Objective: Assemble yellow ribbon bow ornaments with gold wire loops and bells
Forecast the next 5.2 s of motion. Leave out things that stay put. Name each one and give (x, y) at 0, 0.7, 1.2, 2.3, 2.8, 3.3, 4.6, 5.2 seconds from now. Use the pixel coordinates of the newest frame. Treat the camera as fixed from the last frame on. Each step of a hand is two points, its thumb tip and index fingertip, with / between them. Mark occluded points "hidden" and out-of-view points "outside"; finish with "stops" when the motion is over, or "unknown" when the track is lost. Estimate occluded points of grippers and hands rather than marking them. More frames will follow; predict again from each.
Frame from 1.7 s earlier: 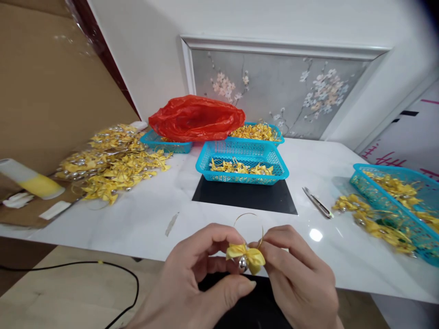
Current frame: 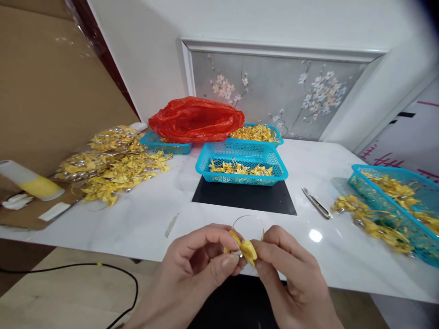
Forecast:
yellow ribbon bow ornament with gold loop and bell: (244, 250) (243, 259) (239, 251) (231, 238) (179, 209) (225, 238) (231, 246) (230, 246)
left hand: (239, 252)/(239, 252) (243, 264)/(262, 261) (245, 258)/(250, 247) (233, 246)/(239, 235) (180, 213)/(180, 206) (221, 242)/(215, 208) (232, 255)/(226, 239) (232, 254)/(228, 240)
right hand: (259, 254)/(241, 260) (251, 251)/(248, 270) (262, 243)/(253, 236) (234, 260)/(217, 272) unknown

